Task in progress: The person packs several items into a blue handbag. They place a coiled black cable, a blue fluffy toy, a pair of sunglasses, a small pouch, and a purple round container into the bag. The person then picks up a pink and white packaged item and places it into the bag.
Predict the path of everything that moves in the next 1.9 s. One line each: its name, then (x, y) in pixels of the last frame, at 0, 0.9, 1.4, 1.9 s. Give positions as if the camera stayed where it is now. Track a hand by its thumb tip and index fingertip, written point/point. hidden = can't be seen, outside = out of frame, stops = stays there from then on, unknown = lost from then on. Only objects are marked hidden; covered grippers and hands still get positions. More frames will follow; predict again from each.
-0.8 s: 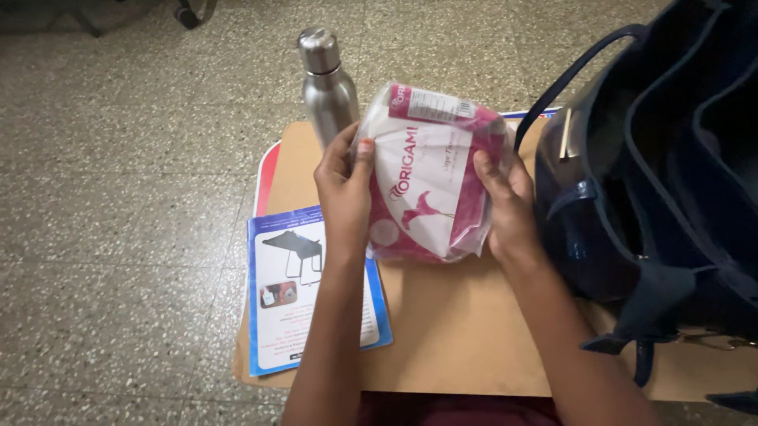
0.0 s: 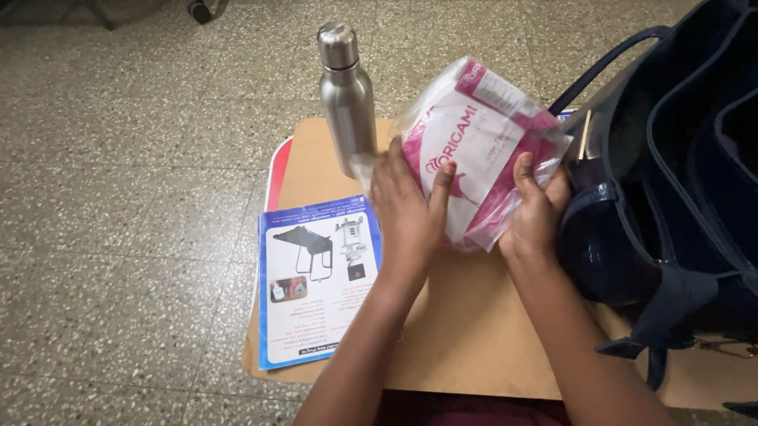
pink and white Origami tissue pack: (476, 154) (443, 165) (440, 173) (457, 170)
left hand: (452, 163)/(394, 133) (392, 160)/(406, 167) (391, 160)/(403, 164) (402, 160)/(372, 142)
right hand: (523, 154)/(531, 134) (492, 162)/(476, 148) (469, 190)/(442, 172) (470, 187)/(479, 157)

